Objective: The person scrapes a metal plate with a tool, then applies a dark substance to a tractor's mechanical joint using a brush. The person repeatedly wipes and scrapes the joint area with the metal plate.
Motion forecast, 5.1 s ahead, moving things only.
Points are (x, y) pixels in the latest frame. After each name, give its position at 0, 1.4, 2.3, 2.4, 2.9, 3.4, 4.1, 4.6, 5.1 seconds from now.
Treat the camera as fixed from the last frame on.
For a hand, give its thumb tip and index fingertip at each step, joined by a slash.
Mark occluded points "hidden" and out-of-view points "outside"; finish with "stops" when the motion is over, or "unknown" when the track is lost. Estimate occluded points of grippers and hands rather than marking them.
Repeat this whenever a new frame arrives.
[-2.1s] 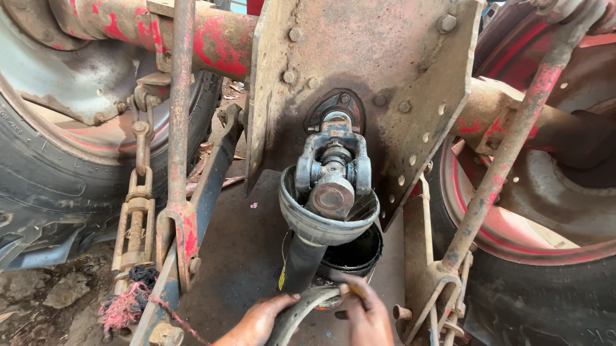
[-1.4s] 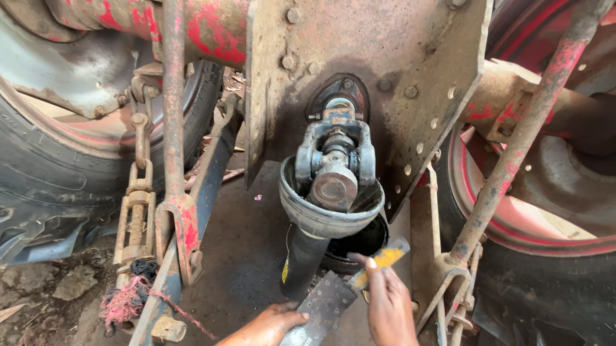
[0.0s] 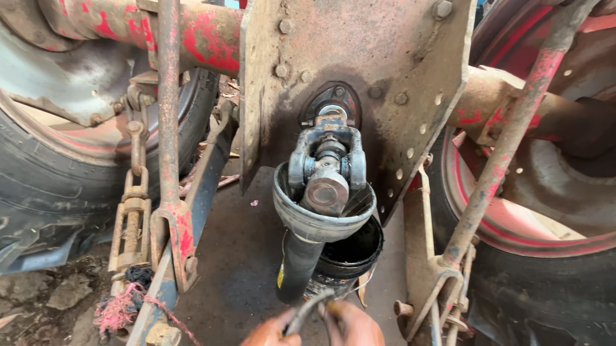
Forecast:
curved gray metal plate (brake shoe): (304, 312) (289, 307) (287, 337) (285, 333) (284, 337) (293, 336) (300, 342) (284, 336) (283, 325)
small yellow scraper blade: (332, 309) (324, 304) (307, 343) (303, 329) (304, 312) hidden hidden hidden hidden
left hand: (292, 337)/(300, 305) (287, 300)/(296, 301) (300, 312)/(307, 310) (298, 299)/(306, 304) (289, 297)/(305, 316) (298, 292)/(307, 308) (310, 304)/(307, 327) (304, 302)/(304, 311) (290, 275)/(292, 284)
right hand: (319, 312)/(325, 304) (309, 307)/(306, 301) outside outside (313, 327)/(315, 311) (307, 327)/(312, 318) (314, 322)/(319, 316) (305, 319)/(311, 309) (296, 311)/(303, 310)

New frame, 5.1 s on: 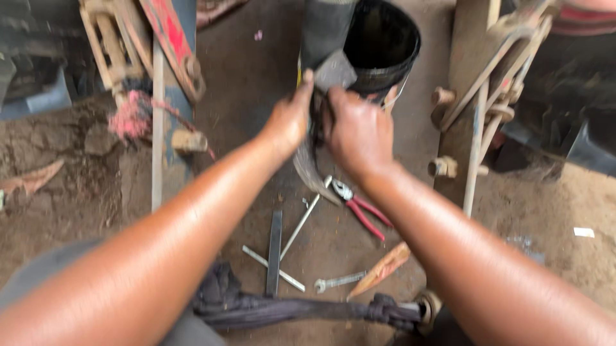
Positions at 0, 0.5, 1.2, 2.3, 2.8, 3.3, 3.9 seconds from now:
curved gray metal plate (brake shoe): (308, 135) (312, 137) (301, 137) (315, 136) (327, 140) (320, 132) (319, 125)
small yellow scraper blade: hidden (329, 109) (354, 70) hidden hidden (368, 57) (392, 59)
left hand: (310, 69)/(314, 95) (324, 76)/(328, 115) (295, 94)/(320, 120) (313, 92)/(322, 122) (329, 98)/(334, 133) (298, 88)/(322, 105) (316, 107)/(324, 115)
right hand: (322, 96)/(330, 98) (334, 117)/(343, 120) (355, 71)/(360, 70) (322, 126)/(317, 138) (325, 138)/(332, 139) (364, 57)/(357, 73) (368, 68)/(390, 77)

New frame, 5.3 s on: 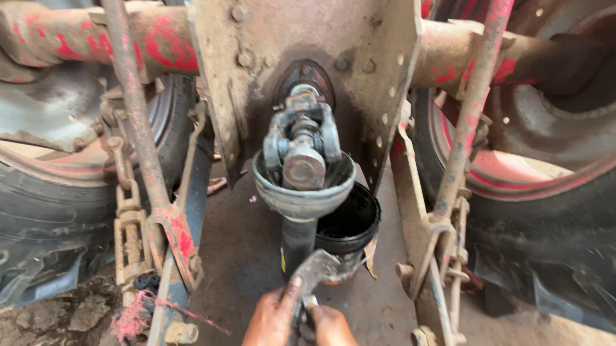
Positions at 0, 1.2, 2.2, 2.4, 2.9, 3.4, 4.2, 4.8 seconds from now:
curved gray metal plate (brake shoe): (298, 298) (283, 306) (286, 303) (288, 304) (291, 304) (291, 304) (311, 308) (309, 310)
small yellow scraper blade: (310, 302) (325, 267) hidden hidden hidden (291, 336) (335, 269) (327, 269)
left hand: (292, 280)/(298, 292) (281, 275)/(299, 286) (274, 259)/(310, 290) (275, 262)/(309, 296) (273, 265)/(308, 296) (274, 269)/(311, 299) (297, 301)/(298, 297) (304, 301)/(307, 300)
right hand: (308, 301)/(305, 304) (333, 272)/(334, 278) (289, 319)/(300, 316) (293, 327)/(300, 325) (290, 327)/(298, 323) (289, 322)/(288, 331) (340, 273)/(342, 270) (329, 276)/(333, 274)

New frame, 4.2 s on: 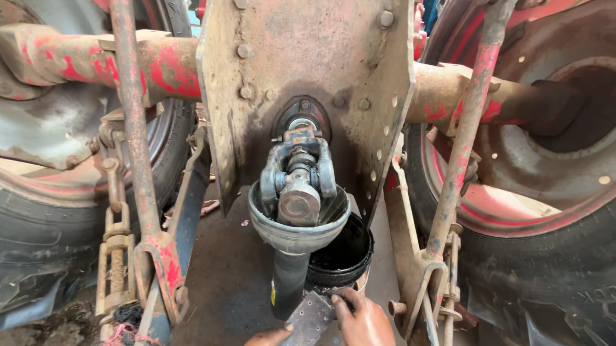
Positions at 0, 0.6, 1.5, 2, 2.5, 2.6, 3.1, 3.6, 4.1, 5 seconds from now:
curved gray metal plate (brake shoe): (304, 332) (302, 334) (294, 334) outside outside outside outside outside outside outside
small yellow scraper blade: (332, 293) (324, 293) (314, 295) (305, 304) (297, 312) (292, 311) (295, 313) (298, 307) (302, 311) (306, 314)
left hand: (290, 323)/(292, 319) (298, 324)/(301, 323) (298, 325)/(303, 329) (294, 327)/(288, 332) (288, 320)/(286, 324) (284, 317)/(282, 319) (287, 338)/(280, 316) (284, 342)/(281, 320) (289, 344)/(285, 318) (290, 336)/(287, 317)
right hand: (337, 298)/(339, 294) (325, 300)/(329, 298) (310, 311)/(317, 307) (304, 316)/(313, 309) (296, 318)/(303, 312) (295, 318)/(304, 312) (298, 309)/(305, 310) (299, 303)/(300, 310) (303, 310)/(306, 314) (303, 308)/(308, 310)

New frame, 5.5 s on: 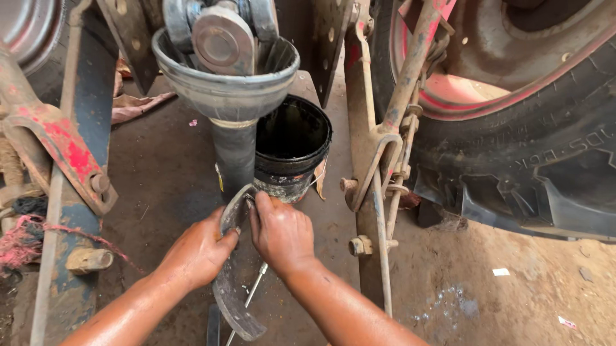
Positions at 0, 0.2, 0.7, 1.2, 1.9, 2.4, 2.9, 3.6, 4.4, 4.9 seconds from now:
curved gray metal plate (brake shoe): (227, 261) (233, 260) (215, 240) (221, 253) (238, 230) (234, 230) (235, 229) (231, 235) (240, 227) (238, 223)
small yellow scraper blade: (249, 202) (255, 192) (271, 164) (256, 172) (260, 166) (238, 184) (241, 169) (256, 162) (289, 162) (227, 226)
left hand: (235, 231)/(233, 210) (231, 234)/(229, 209) (222, 209)/(236, 220) (230, 216)/(247, 239) (236, 220)/(243, 223) (235, 220)/(244, 222) (232, 222)/(241, 224) (232, 220)/(241, 223) (217, 207)/(251, 217) (207, 204)/(238, 218)
right hand: (252, 207)/(262, 208) (250, 185)/(249, 196) (269, 166)/(275, 167) (263, 182)/(267, 173) (268, 176)/(270, 158) (245, 188)/(248, 180) (241, 183)/(245, 177) (258, 172)/(264, 165) (272, 164)/(291, 166) (237, 236)/(241, 227)

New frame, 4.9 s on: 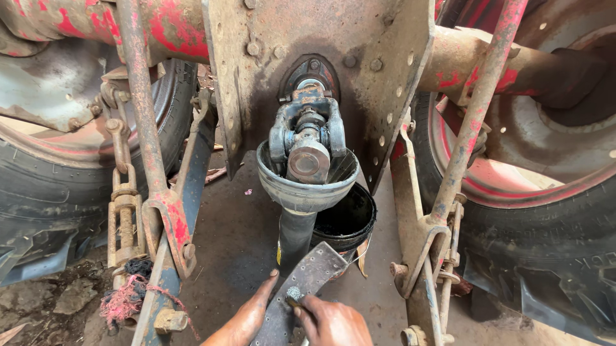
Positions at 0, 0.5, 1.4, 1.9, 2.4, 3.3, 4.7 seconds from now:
curved gray metal plate (brake shoe): (294, 295) (297, 288) (317, 273) (316, 281) (310, 282) (276, 287) (294, 279)
small yellow scraper blade: (294, 303) (291, 296) outside outside (317, 331) (286, 310) hidden
left hand: (270, 275)/(292, 290) (283, 266)/(295, 290) (301, 289)/(289, 274) (305, 293)/(293, 276) (298, 292)/(282, 283) (267, 276)/(283, 294) (282, 266)/(296, 273)
right hand: (302, 313)/(304, 304) (302, 306)/(305, 299) outside outside (318, 334)/(319, 327) (288, 320)/(292, 303) (304, 321)/(304, 311)

